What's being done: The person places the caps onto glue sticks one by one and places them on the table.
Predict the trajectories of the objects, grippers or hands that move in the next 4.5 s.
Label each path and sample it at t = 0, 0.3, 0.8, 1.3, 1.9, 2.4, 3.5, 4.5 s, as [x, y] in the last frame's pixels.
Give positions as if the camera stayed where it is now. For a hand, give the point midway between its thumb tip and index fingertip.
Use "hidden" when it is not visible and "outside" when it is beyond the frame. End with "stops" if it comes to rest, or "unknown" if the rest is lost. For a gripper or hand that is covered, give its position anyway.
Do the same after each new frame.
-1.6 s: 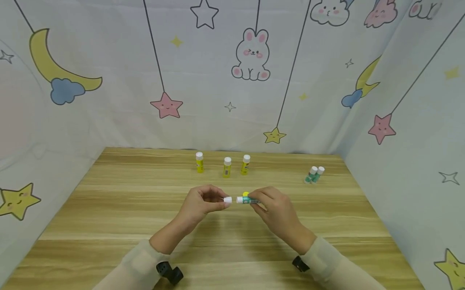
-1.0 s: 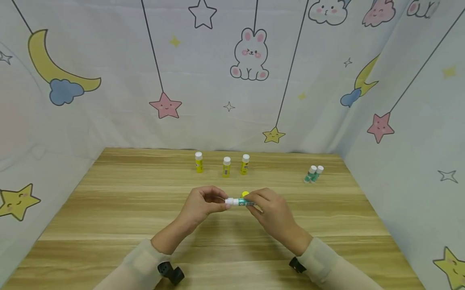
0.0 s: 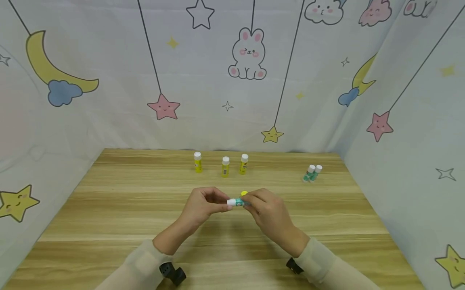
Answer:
green glue stick: [241, 202] [240, 202] [241, 202] [239, 204] [242, 205] [270, 200] [327, 180] [322, 177]
white glue stick cap: [232, 202] [231, 202] [232, 202] [231, 202] [237, 203] [275, 196] [335, 173] [327, 169]
left hand: [226, 201] [227, 201] [227, 200] [228, 200] [229, 199] [214, 192] [203, 190] [196, 187]
right hand: [238, 202] [237, 202] [238, 202] [230, 204] [233, 203] [266, 197] [325, 173] [319, 169]

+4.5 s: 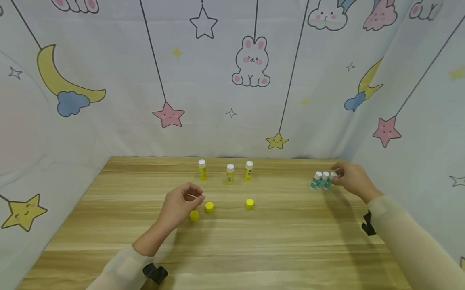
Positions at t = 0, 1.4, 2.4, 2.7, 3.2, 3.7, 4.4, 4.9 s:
yellow glue stick: [203, 170] [203, 170] [205, 168] [205, 167] [205, 168] [211, 179] [210, 195] [207, 196]
left hand: [200, 194] [198, 167] [204, 166] [203, 167] [204, 168] [211, 178] [210, 195] [206, 196]
right hand: [326, 174] [280, 214] [253, 214] [253, 214] [253, 203] [245, 200] [242, 203] [243, 203]

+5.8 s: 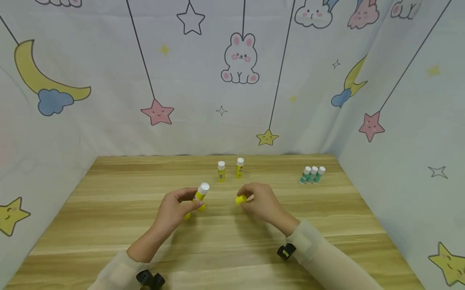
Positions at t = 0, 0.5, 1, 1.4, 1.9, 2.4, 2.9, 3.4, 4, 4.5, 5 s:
yellow glue stick: [201, 195] [205, 196] [208, 198] [211, 198] [214, 200] [216, 202] [218, 204] [219, 206] [221, 206] [222, 205] [236, 201]
yellow glue stick cap: [240, 199] [243, 195] [244, 196] [242, 198] [237, 199] [235, 201] [235, 203] [235, 205] [236, 205] [237, 205] [252, 198]
left hand: [199, 196] [204, 196] [206, 198] [208, 199] [211, 201] [213, 202] [215, 204] [217, 206] [220, 207] [220, 206] [215, 204]
right hand: [236, 199] [238, 194] [239, 195] [238, 197] [234, 199] [231, 200] [231, 202] [230, 203] [233, 204] [233, 204] [248, 197]

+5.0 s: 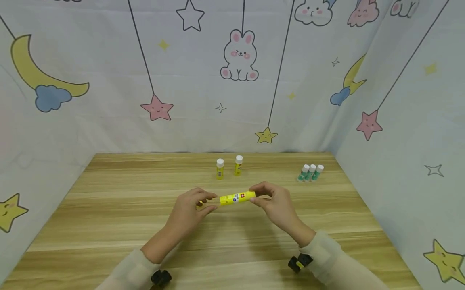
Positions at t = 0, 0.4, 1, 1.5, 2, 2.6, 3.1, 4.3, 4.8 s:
yellow glue stick: [235, 198] [257, 192] [291, 176] [295, 175] [295, 175] [296, 175] [296, 174] stops
yellow glue stick cap: [251, 195] [270, 188] [296, 171] [298, 167] [297, 168] [297, 167] [298, 165] [303, 165] [303, 165]
left hand: [213, 201] [208, 200] [201, 200] [201, 200] [200, 201] [202, 201] [205, 196] [212, 173] [218, 170]
right hand: [246, 194] [265, 187] [289, 170] [292, 165] [291, 166] [291, 165] [293, 166] [262, 206] [260, 207]

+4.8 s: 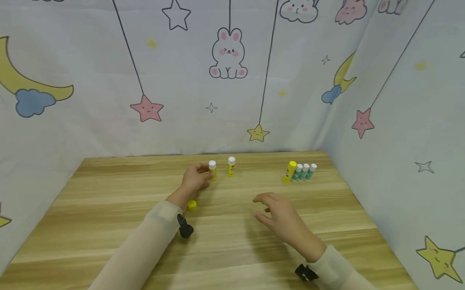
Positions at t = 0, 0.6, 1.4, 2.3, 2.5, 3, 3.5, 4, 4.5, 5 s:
yellow glue stick: [213, 171] [214, 170] [214, 171] [203, 180] [196, 186] [179, 202] [174, 205] [175, 205] [176, 205] [181, 202]
yellow glue stick cap: [192, 205] [192, 205] [192, 205] [192, 205] [192, 205] [192, 205] [190, 204] [194, 202] [198, 201] [209, 200]
left hand: [209, 169] [211, 170] [212, 169] [202, 178] [196, 185] [180, 201] [175, 202] [175, 203] [176, 203] [181, 201]
right hand: [249, 206] [249, 207] [248, 209] [237, 203] [230, 201] [205, 197] [185, 204] [187, 204] [191, 203] [204, 200]

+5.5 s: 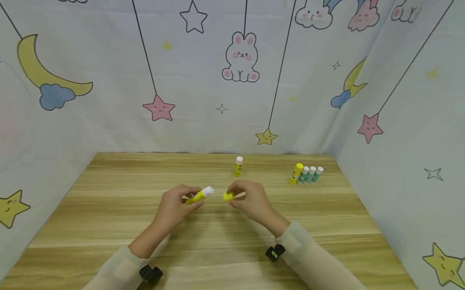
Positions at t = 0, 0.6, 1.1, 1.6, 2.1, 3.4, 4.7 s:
yellow glue stick: [200, 196] [208, 195] [211, 195] [214, 196] [215, 197] [217, 201] [223, 203]
left hand: [200, 196] [207, 195] [209, 195] [211, 197] [211, 198] [216, 201] [220, 202]

